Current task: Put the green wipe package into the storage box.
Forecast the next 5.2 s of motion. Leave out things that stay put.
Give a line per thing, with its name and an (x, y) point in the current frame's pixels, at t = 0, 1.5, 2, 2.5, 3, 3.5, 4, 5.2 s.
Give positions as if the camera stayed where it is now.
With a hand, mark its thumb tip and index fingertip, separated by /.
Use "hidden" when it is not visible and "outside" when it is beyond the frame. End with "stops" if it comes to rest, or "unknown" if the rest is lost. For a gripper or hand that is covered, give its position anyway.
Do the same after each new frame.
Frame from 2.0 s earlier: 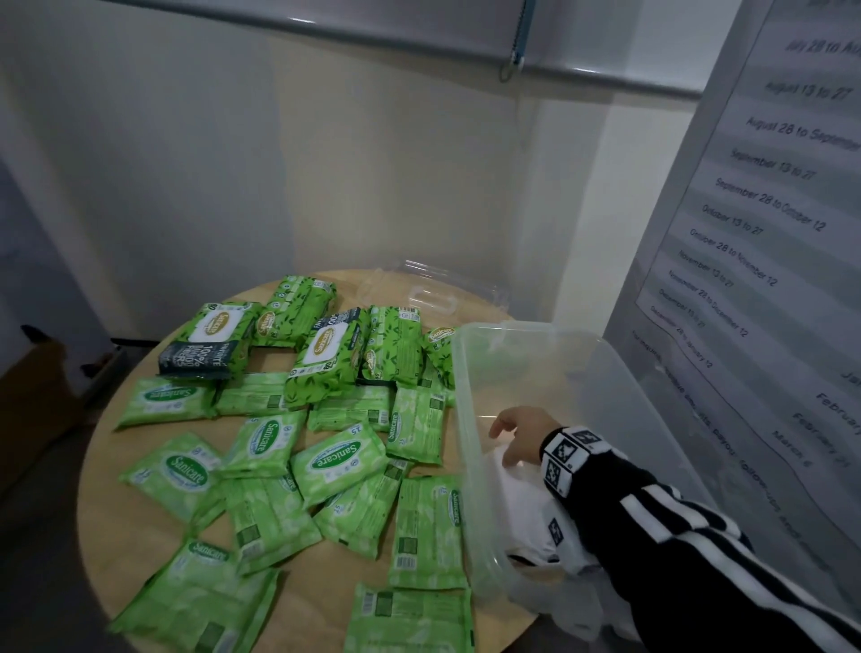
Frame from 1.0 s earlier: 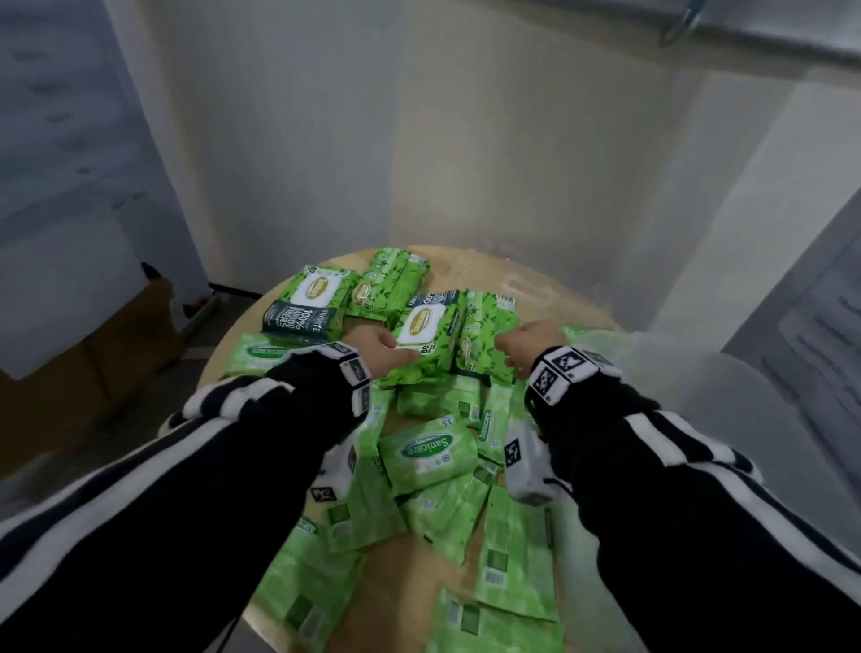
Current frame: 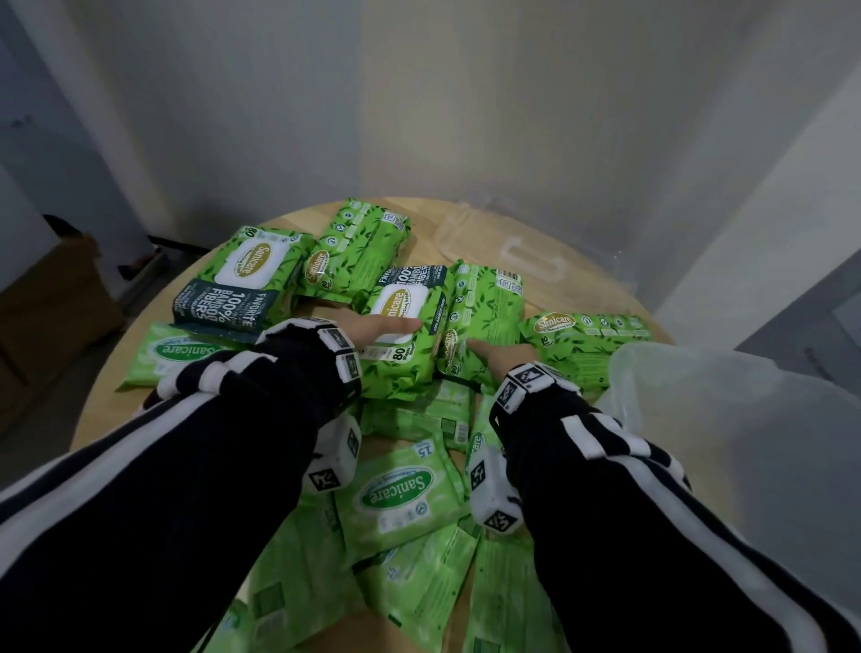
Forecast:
large green wipe pack: (400, 330) (443, 235) (709, 246) (759, 312) (775, 304) (739, 290) (676, 262) (801, 346)
large green wipe pack: (482, 320) (609, 186) outside (775, 419) (660, 436) (654, 450) (661, 429) (671, 486)
small clear tub of white masks: (686, 629) (686, 629) (686, 629) (686, 629) (686, 629) (686, 629) (686, 629) (648, 627)
left hand: (425, 320)/(367, 325) (454, 210)/(466, 208) (765, 248)/(748, 229) (829, 396)/(729, 285) (813, 378)/(722, 275) (786, 357)/(684, 266) (757, 332)/(623, 238) (760, 422)/(732, 294)
right hand: (466, 338)/(498, 366) (718, 172)/(667, 190) outside (827, 403)/(830, 449) (781, 397)/(752, 399) (692, 494)/(678, 385) (709, 464)/(710, 388) (746, 579)/(711, 572)

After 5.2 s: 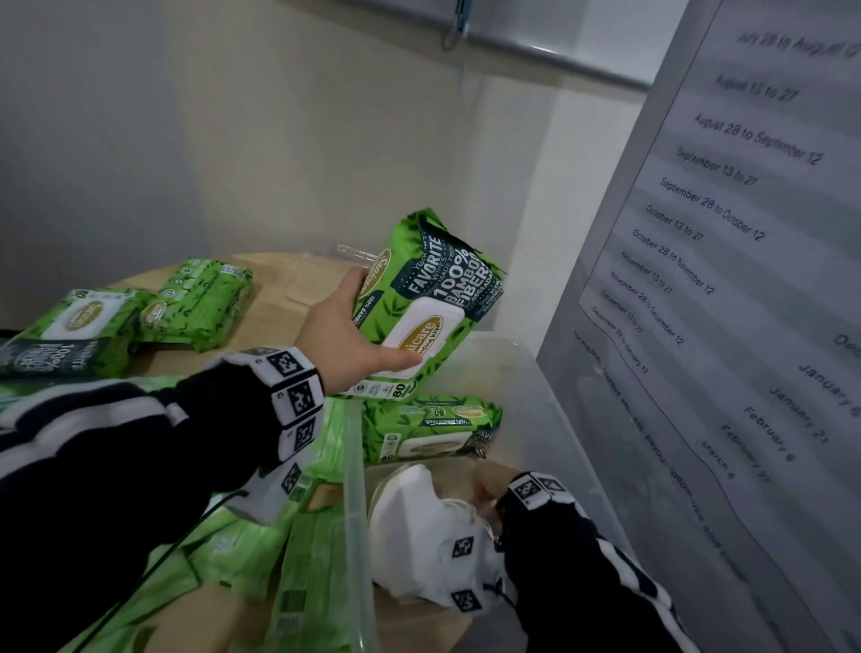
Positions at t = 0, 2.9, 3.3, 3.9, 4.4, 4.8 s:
large green wipe pack: (424, 307) (437, 493) stops
small clear tub of white masks: (428, 536) (448, 395) (458, 421) (457, 417) (454, 418) (461, 417)
left hand: (420, 357)/(387, 284) (400, 356)/(390, 357) (404, 374)/(393, 377) (400, 376)/(396, 379) (434, 400)/(414, 383) (431, 405)/(411, 375)
right hand: (476, 476)/(464, 483) (527, 392)/(522, 379) (477, 369)/(492, 376) (556, 391)/(531, 406) (472, 445)/(471, 401) (517, 423)/(515, 410)

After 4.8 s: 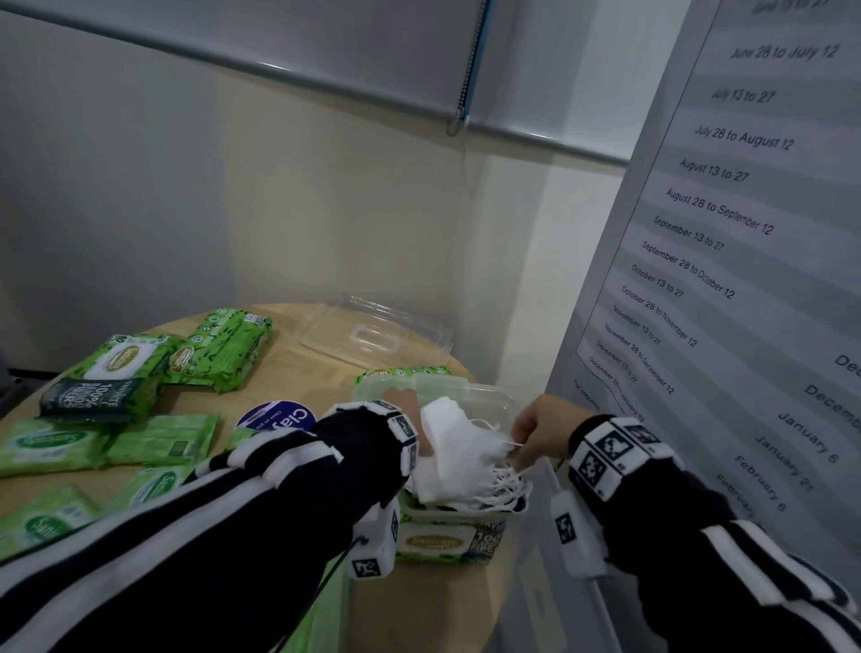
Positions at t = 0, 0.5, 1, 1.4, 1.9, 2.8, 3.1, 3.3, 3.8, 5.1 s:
large green wipe pack: (221, 349) (221, 349) (221, 349) (221, 349) (221, 349) (221, 349) (221, 349) (221, 349) (221, 349) (231, 313)
single white face mask: hidden hidden (448, 443) (414, 370) (489, 439) hidden hidden hidden hidden hidden
left hand: (431, 445)/(414, 417) (453, 452)/(433, 415) (438, 408)/(433, 411) (418, 338)/(429, 341) (456, 406)/(467, 394) (311, 391)/(317, 385) (126, 377)/(124, 378) (108, 384)/(89, 390) (129, 379)/(91, 391) unknown
right hand: (510, 463)/(508, 451) (479, 435)/(472, 416) (521, 423)/(489, 422) (539, 460)/(515, 474) (553, 438)/(532, 448) (364, 414)/(361, 399) (251, 373)/(250, 377) (245, 368)/(250, 378) (230, 360)/(237, 380) (232, 295)/(238, 308)

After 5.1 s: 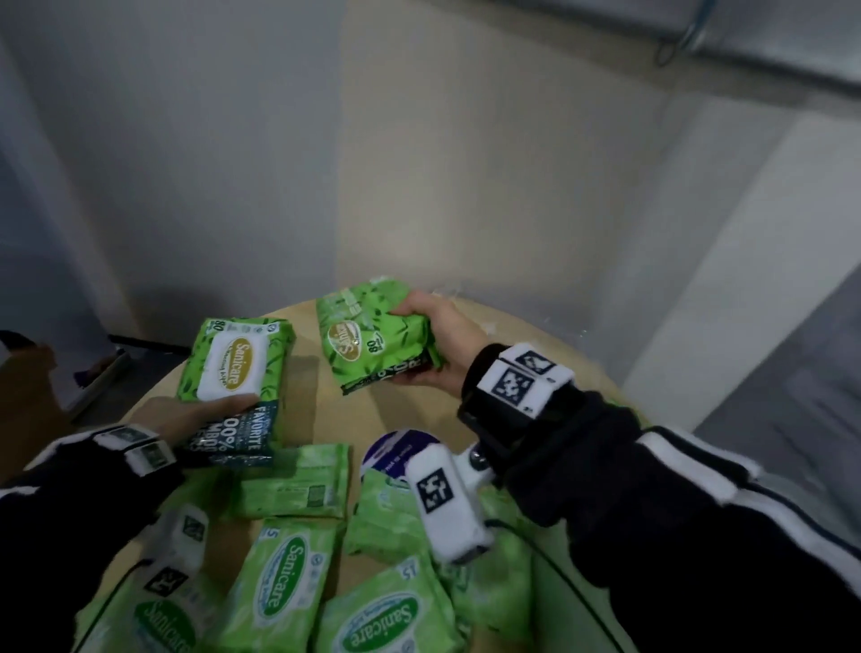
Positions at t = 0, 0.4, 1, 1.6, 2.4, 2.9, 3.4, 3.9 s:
large green wipe pack: (377, 334) (760, 472) hidden outside outside outside outside outside
large green wipe pack: hidden (317, 355) (640, 498) (774, 644) (752, 629) (644, 556) outside outside
small clear tub of white masks: (713, 570) (713, 570) (713, 570) (713, 570) outside (708, 589) outside outside
right hand: (385, 313)/(381, 323) outside/(745, 419) unknown

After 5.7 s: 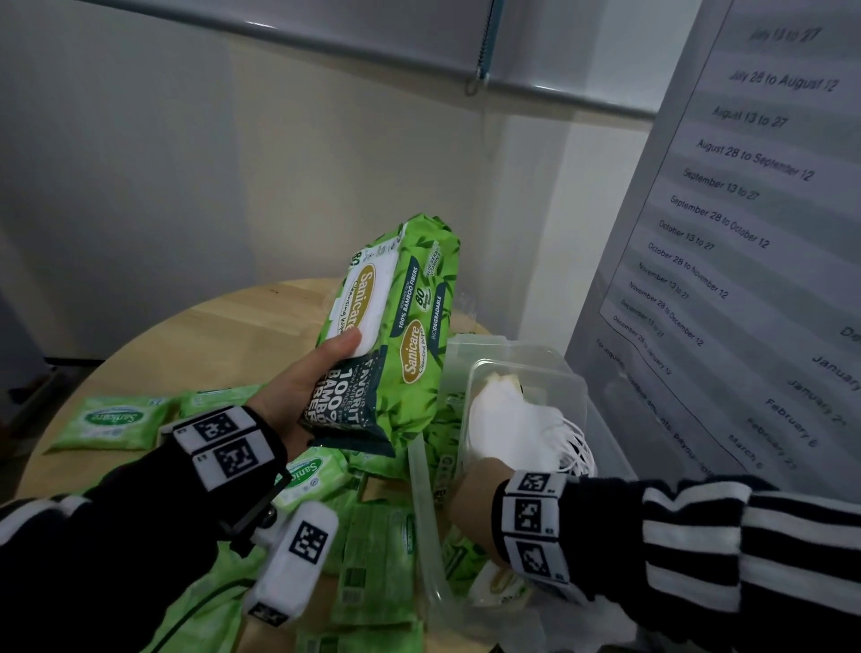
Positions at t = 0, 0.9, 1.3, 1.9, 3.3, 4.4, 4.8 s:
large green wipe pack: (484, 565) (502, 518) (505, 491) stops
large green wipe pack: (385, 337) (400, 345) (475, 367) hidden (504, 542) stops
large green wipe pack: hidden hidden hidden (430, 353) (367, 288) (547, 460) (535, 508)
left hand: (369, 362)/(392, 358) (386, 376)/(407, 378) (487, 430)/(476, 373) unknown
right hand: (467, 508)/(463, 498) (518, 506)/(500, 473) (474, 395)/(449, 362) unknown

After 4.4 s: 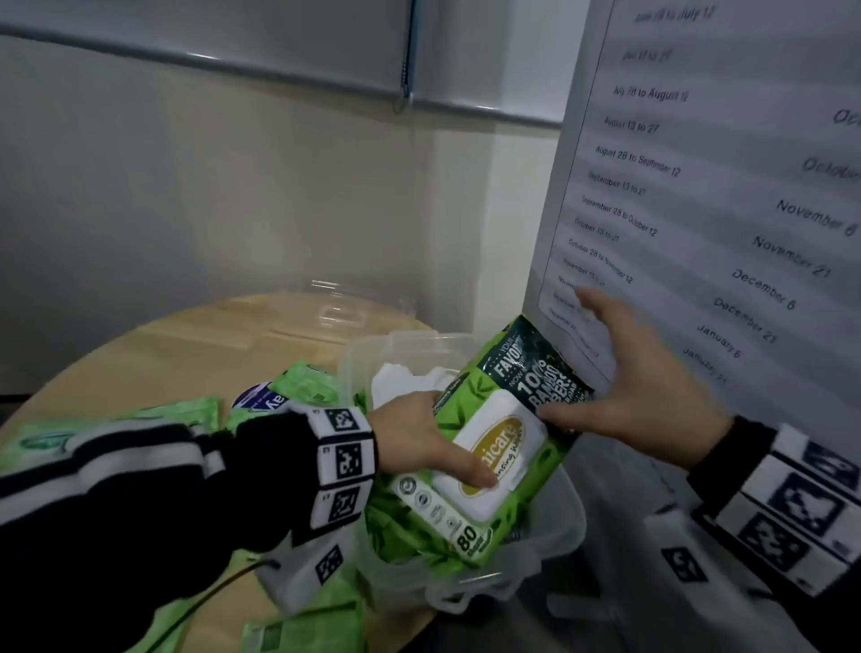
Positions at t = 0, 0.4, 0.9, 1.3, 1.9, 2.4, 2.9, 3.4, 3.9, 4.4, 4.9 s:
large green wipe pack: (440, 517) (440, 517) (440, 517) (426, 518) (408, 520) (421, 498) (428, 491) (435, 483) (435, 483) hidden hidden
large green wipe pack: (484, 442) (479, 489) (376, 355) (384, 367) (350, 359) (418, 350) (496, 473) (471, 554) (461, 549) (467, 578) (439, 531)
left hand: (499, 491)/(491, 438) (499, 503)/(492, 420) (377, 406)/(380, 367) (350, 402)/(370, 369) (293, 393)/(327, 364) (371, 410)/(372, 357) (457, 512)/(450, 423) (429, 562)/(425, 494) (406, 531)/(422, 499) (407, 519)/(410, 511) (369, 523)/(378, 517)
right hand: (535, 410)/(562, 297) (486, 490)/(471, 440) (495, 466)/(515, 485) unknown

